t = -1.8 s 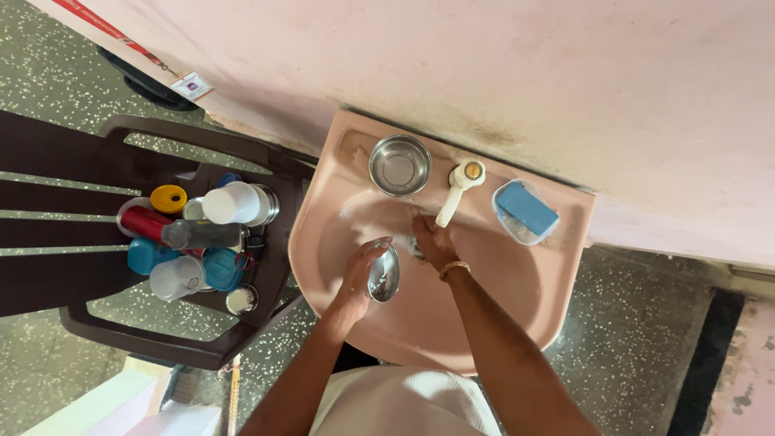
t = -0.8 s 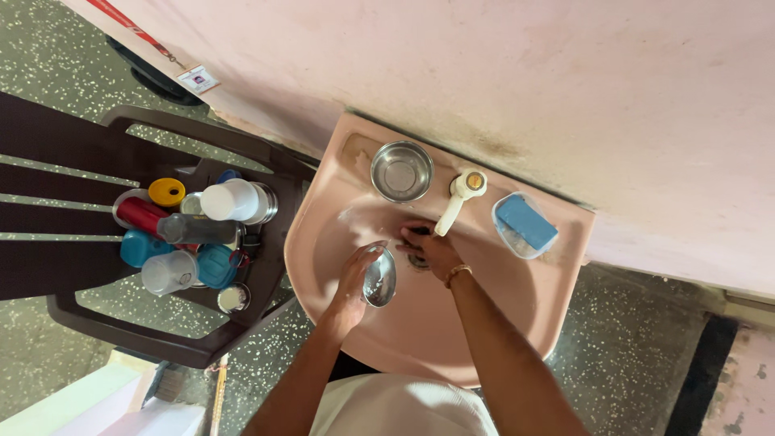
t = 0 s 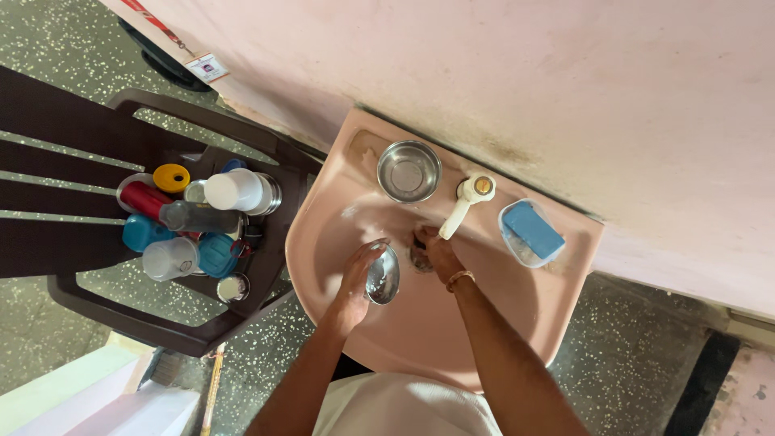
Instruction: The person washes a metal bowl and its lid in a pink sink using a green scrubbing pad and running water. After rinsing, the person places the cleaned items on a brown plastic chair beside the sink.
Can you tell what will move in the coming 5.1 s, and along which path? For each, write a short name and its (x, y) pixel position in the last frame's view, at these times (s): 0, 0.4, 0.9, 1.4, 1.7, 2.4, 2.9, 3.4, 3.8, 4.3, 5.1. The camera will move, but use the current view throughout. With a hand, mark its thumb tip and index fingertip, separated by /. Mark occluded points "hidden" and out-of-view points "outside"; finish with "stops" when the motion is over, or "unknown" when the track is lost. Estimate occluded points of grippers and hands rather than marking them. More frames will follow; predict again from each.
shallow steel lid: (383, 275) (376, 277) (382, 277) (376, 284) (377, 283) (382, 284) (382, 284) (384, 272) (392, 264) (388, 260) (404, 261)
dark green scrubbing pad: (420, 241) (406, 244) (430, 247) (428, 247) (427, 247) (424, 246) (414, 242) (426, 259) (474, 310) (457, 277) (483, 213)
left hand: (380, 248)/(386, 242) (372, 254)/(378, 246) (377, 252)/(389, 243) (374, 258)/(382, 250) (374, 260)/(382, 250) (376, 263)/(388, 252) (381, 258)/(389, 249) (382, 263)/(390, 243) (382, 251)/(394, 236) (377, 247)/(390, 232) (394, 248)/(409, 235)
right hand: (419, 225)/(412, 234) (394, 228)/(389, 235) (426, 245)/(426, 238) (414, 224)/(427, 240) (423, 221)/(424, 241) (429, 235)/(419, 236) (422, 223)/(423, 234) (429, 270)/(427, 258) (491, 325)/(469, 320) (456, 283)/(470, 257) (490, 234)/(507, 193)

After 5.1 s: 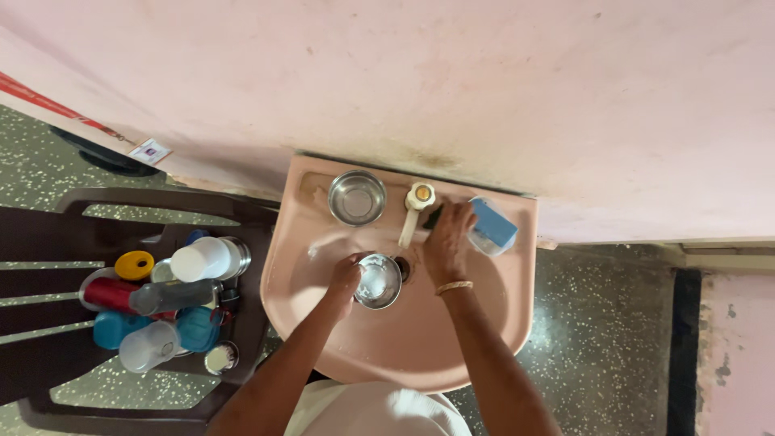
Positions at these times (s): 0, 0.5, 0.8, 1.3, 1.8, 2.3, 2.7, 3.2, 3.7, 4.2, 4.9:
shallow steel lid: (377, 281) (405, 285) (430, 290) (441, 305) (434, 280) (439, 287) (438, 286) (439, 292) (439, 293) (439, 286) (389, 266)
left hand: (364, 271)/(375, 257) (408, 260)/(411, 263) (406, 259)/(414, 258) (404, 275)/(408, 284) (396, 243)/(400, 245) (404, 255)/(401, 263) (401, 248)/(391, 259) (401, 253)/(403, 256) (412, 252)/(414, 257) (413, 256)/(406, 254) (365, 256)/(363, 257)
right hand: (441, 234)/(444, 194) (424, 286)/(430, 276) (453, 287)/(451, 278) (461, 304)/(461, 290) (452, 280)/(454, 266) (457, 285)/(458, 273) (457, 285)/(459, 273) (459, 291)/(460, 278) (458, 291)/(457, 278) (461, 283)/(459, 273) (410, 265)/(402, 261)

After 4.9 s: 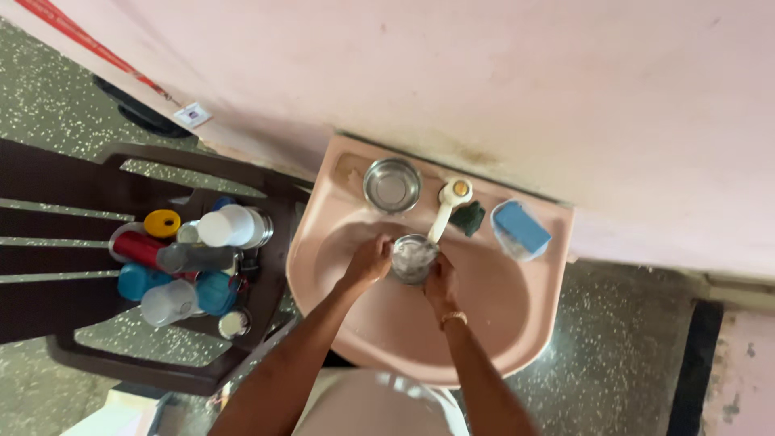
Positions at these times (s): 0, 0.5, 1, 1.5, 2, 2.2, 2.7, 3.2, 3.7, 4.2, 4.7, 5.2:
shallow steel lid: (413, 258) (417, 258) (428, 269) (409, 251) (432, 265) (423, 267) (424, 258) (417, 267) (410, 265) (408, 265) (412, 263) (420, 263)
left hand: (391, 244)/(388, 245) (381, 239)/(379, 240) (418, 253)/(416, 259) (394, 241)/(396, 239) (412, 253)/(417, 254) (417, 251)/(409, 250) (401, 253)/(409, 256) (397, 267)/(397, 243) (384, 238)/(381, 229) (393, 236)/(391, 229) (393, 244)/(394, 237) (407, 273)/(409, 251)
right hand: (434, 260)/(427, 255) (437, 268)/(431, 257) (417, 296)/(425, 283) (432, 257)/(430, 248) (445, 269)/(453, 259) (439, 267)/(431, 265) (439, 257)/(444, 252) (440, 274)/(450, 260) (433, 263)/(434, 256) (432, 268)/(434, 261) (434, 265)/(438, 257) (441, 267)/(428, 275)

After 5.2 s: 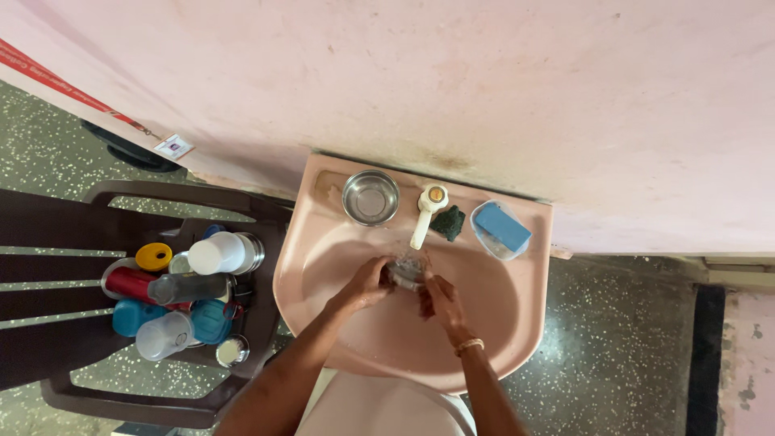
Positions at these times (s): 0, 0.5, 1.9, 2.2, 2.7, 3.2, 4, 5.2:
shallow steel lid: (407, 272) (399, 262) (389, 300) (387, 280) (369, 256) (359, 267) (352, 268) (353, 277)
round steel bowl: (369, 199) (369, 199) (372, 202) (399, 236) (409, 275) (406, 269) stops
left hand: (396, 283)/(395, 262) (399, 262)/(384, 262) (385, 268)/(380, 281) (372, 254)/(374, 257) (360, 264)/(364, 252) (342, 265)/(344, 252) (338, 269)/(340, 254) (333, 253)/(346, 254)
right hand: (427, 274)/(416, 283) (419, 259)/(412, 263) (368, 234)/(373, 223) (403, 278)/(404, 268) (416, 306)/(419, 303) (409, 304)/(407, 299) (404, 298)/(404, 296) (427, 272)/(420, 289)

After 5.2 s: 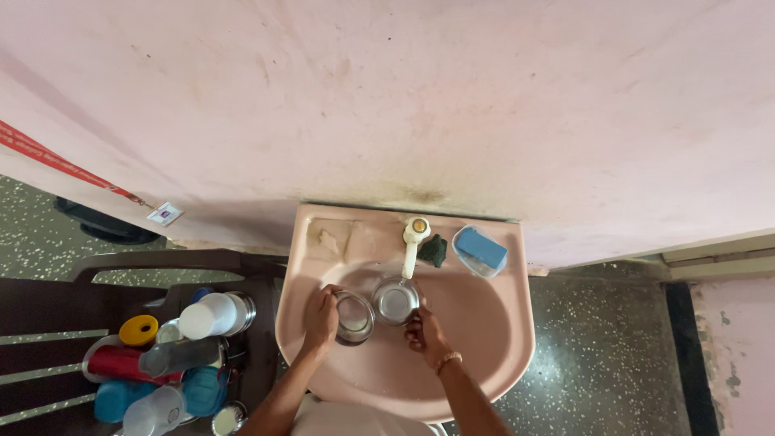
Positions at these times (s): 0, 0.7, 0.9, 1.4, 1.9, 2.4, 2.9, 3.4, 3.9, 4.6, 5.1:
shallow steel lid: (352, 316) (354, 317) (363, 306) (371, 305) (365, 307) (364, 311) (364, 314) (357, 308) (395, 302) (371, 312) (371, 311)
round steel bowl: (396, 302) (386, 298) (395, 294) (408, 302) (396, 302) (396, 304) (404, 303) (396, 314) (438, 323) (439, 324) (425, 316)
left hand: (331, 295)/(344, 294) (338, 300)/(345, 291) (348, 301)/(354, 290) (362, 318)/(360, 309) (356, 323)/(354, 312) (353, 324)/(352, 314) (354, 324)/(352, 316) (349, 316)/(346, 308) (385, 292)/(380, 286) (356, 288)/(383, 292) (364, 294)/(372, 291)
right hand: (421, 301)/(417, 319) (409, 282)/(400, 292) (409, 298)/(410, 307) (404, 328)/(408, 322) (404, 328)/(407, 324) (403, 329)/(404, 323) (403, 330)/(406, 325) (413, 326)/(405, 335) (464, 346)/(446, 353) (443, 350)/(446, 351) (422, 345)/(430, 340)

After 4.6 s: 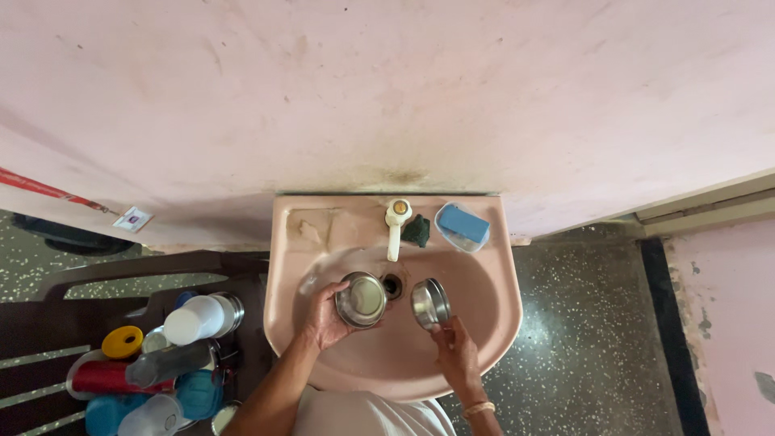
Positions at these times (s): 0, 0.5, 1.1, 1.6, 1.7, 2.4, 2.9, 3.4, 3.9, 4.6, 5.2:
shallow steel lid: (361, 299) (361, 299) (354, 298) (349, 292) (351, 293) (342, 306) (337, 312) (336, 304) stops
round steel bowl: (430, 304) (415, 298) (383, 290) (385, 289) (392, 293) (394, 285) (391, 293) (385, 291) (386, 284) (380, 289) (382, 290)
left hand: (343, 277)/(371, 278) (351, 283)/(360, 278) (365, 323)/(343, 267) (372, 305)/(333, 273) (370, 304)/(331, 273) (359, 293)/(348, 280) (334, 281)/(343, 279) stops
right hand: (435, 328)/(438, 329) (415, 326)/(422, 321) (391, 314)/(395, 312) (394, 315)/(395, 315) (396, 315)/(398, 313) (398, 314)/(402, 311) (397, 312)/(400, 310) (397, 313)/(400, 308) (396, 315)/(401, 307) (396, 318)/(399, 313) (395, 319)/(399, 314)

